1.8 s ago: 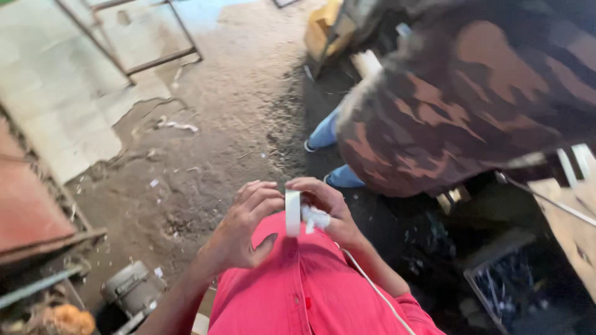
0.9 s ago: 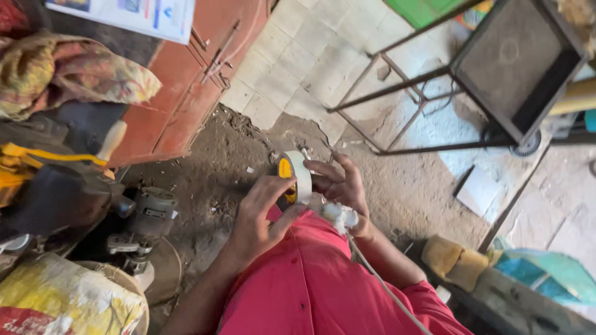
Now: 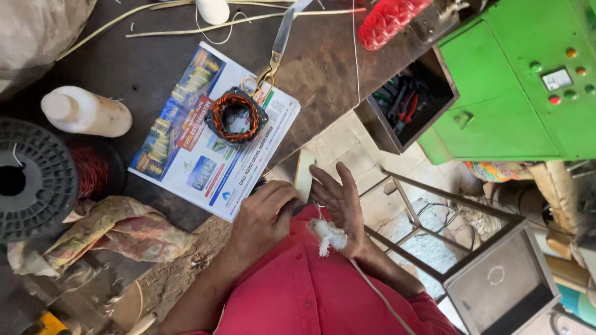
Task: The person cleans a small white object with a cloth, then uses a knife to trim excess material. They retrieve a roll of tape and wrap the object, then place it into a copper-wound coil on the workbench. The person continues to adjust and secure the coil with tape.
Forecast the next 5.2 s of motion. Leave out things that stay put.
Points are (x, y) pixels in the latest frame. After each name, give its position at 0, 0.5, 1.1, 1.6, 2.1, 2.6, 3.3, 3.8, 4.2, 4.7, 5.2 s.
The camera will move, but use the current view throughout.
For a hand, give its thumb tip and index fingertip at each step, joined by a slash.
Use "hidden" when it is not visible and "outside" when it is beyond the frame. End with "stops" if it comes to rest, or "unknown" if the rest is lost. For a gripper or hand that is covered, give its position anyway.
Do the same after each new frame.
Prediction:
roll of cream masking tape: (303, 176) (323, 87) (324, 76) (320, 95) (325, 98) (323, 100) (322, 96) (322, 108) (305, 85) (305, 75) (307, 84)
left hand: (293, 207)/(297, 192) (320, 113)/(318, 101) (327, 95)/(322, 81) (327, 112)/(326, 106) (338, 111)/(338, 103) (344, 105)/(335, 102) (329, 109)/(301, 90) (326, 112)/(309, 87) (316, 115)/(294, 78) (324, 123)/(306, 74) (315, 98)/(288, 72)
right hand: (315, 224)/(343, 162) (347, 132)/(350, 63) (350, 100)/(342, 39) (345, 78)/(313, 65) (321, 102)/(311, 79) (325, 113)/(309, 85) (316, 92)/(312, 62) (310, 108)/(303, 69) (301, 114)/(302, 67) (308, 118)/(296, 101) (305, 123)/(306, 122)

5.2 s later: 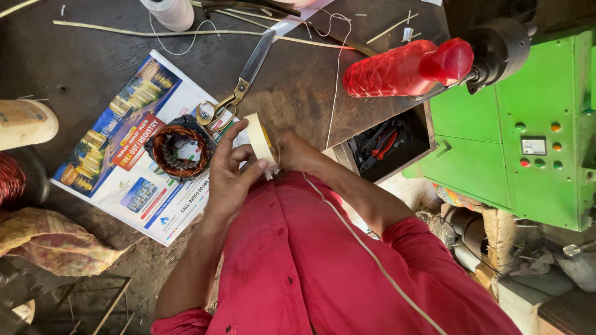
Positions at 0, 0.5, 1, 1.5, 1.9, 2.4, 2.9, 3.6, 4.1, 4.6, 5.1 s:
roll of cream masking tape: (262, 141) (280, 164) (275, 169) (260, 154) (255, 143) (261, 168) (260, 159) (251, 138) (262, 177) (237, 157) (230, 174)
left hand: (266, 162)/(245, 121) (292, 197)/(266, 147) (285, 199)/(268, 179) (234, 197)/(261, 145) (247, 153)/(253, 139) (269, 208)/(269, 192) (265, 187)/(264, 160) (254, 169)/(260, 157) (273, 222)/(261, 194) (257, 212)/(245, 146) (224, 245)/(243, 200)
right hand: (261, 165)/(262, 163) (268, 133)/(278, 133) (263, 138)/(261, 110) (255, 184)/(252, 107) (261, 185)/(257, 107) (263, 140)/(288, 60) (257, 166)/(258, 86) (262, 145)/(264, 99) (263, 144)/(291, 75) (260, 186)/(267, 104) (250, 164)/(260, 95)

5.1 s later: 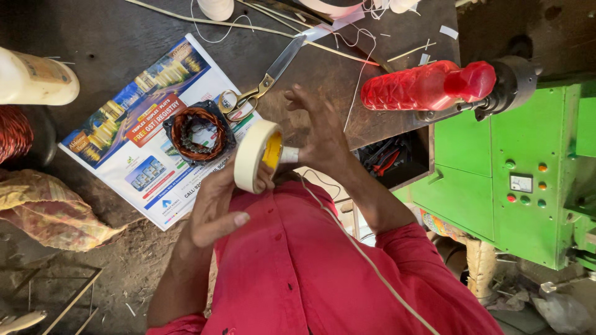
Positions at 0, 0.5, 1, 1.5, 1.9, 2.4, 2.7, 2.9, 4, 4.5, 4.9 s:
roll of cream masking tape: (258, 156) (254, 179) (244, 148) (245, 127) (244, 169) (254, 181) (251, 177) (253, 195) (237, 139) (310, 97) (314, 99)
left hand: (244, 224)/(265, 184) (259, 219)/(242, 191) (254, 193)/(263, 140) (240, 149)/(255, 136) (220, 211)/(245, 201) (266, 186)/(267, 193) (261, 174)/(263, 183) (259, 173)/(261, 167) (268, 151)/(266, 149) (333, 116)/(346, 103) (379, 178)/(392, 154)
right hand: (270, 155)/(296, 86) (277, 157)/(296, 71) (270, 173)/(272, 100) (260, 161)/(268, 96) (265, 168)/(254, 137) (278, 177)/(259, 160) (276, 171)/(261, 158) (274, 172)/(263, 163) (311, 195)/(305, 193) (378, 184)/(384, 169) (382, 188)/(390, 167)

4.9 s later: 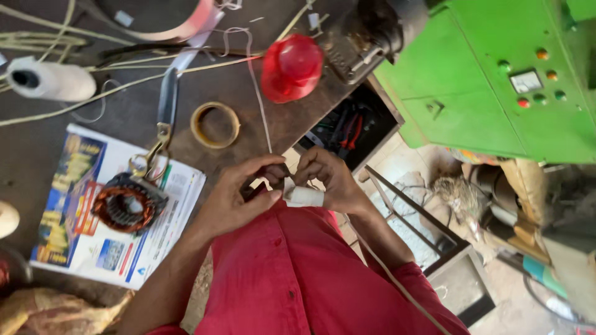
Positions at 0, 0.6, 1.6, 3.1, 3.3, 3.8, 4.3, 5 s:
left hand: (275, 195)/(281, 163) (232, 226)/(238, 212) (240, 253)/(238, 244) (218, 225)/(218, 215) (225, 232)/(219, 227) (235, 238)/(224, 222) (242, 245)/(245, 234) (219, 227)/(233, 220)
right hand: (295, 198)/(300, 170) (251, 229)/(243, 199) (251, 251)/(238, 222) (229, 235)/(215, 196) (227, 219)/(209, 187) (228, 227)/(207, 173) (208, 215)/(189, 192) (215, 223)/(216, 172)

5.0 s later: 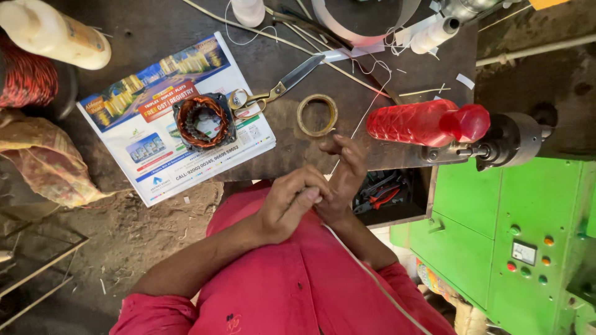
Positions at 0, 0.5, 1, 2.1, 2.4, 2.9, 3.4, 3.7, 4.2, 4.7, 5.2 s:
left hand: (316, 191)/(325, 194) (265, 184)/(301, 189) (230, 200)/(258, 189) (201, 222)/(215, 215) (232, 215)/(228, 225) (252, 211)/(256, 209) (184, 115)/(179, 99) (187, 112)/(188, 102) (190, 113)/(192, 105) (197, 112)/(197, 103) (192, 106)/(192, 97)
right hand: (309, 186)/(346, 150) (278, 183)/(324, 145) (239, 186)/(269, 135) (261, 152)/(264, 141) (235, 169)/(244, 156) (193, 117)/(193, 88) (207, 111)/(189, 97) (203, 110)/(193, 98) (209, 113)/(201, 102) (214, 118)/(202, 102) (215, 122)/(209, 102)

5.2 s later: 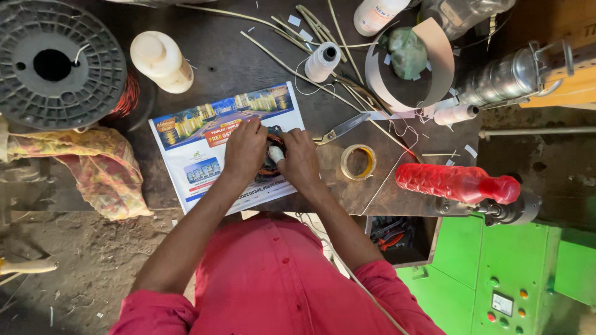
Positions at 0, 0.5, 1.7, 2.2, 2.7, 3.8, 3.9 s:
left hand: (263, 140)/(265, 133) (261, 145)/(270, 133) (262, 147)/(265, 141) (256, 145)/(261, 137) (255, 150)/(260, 143) (260, 143)/(264, 138) (260, 144)/(265, 138)
right hand: (281, 156)/(282, 139) (282, 155)/(271, 133) (277, 158)/(274, 142) (278, 156)/(268, 136) (275, 158)/(267, 139) (278, 157)/(274, 142) (279, 156)/(272, 139)

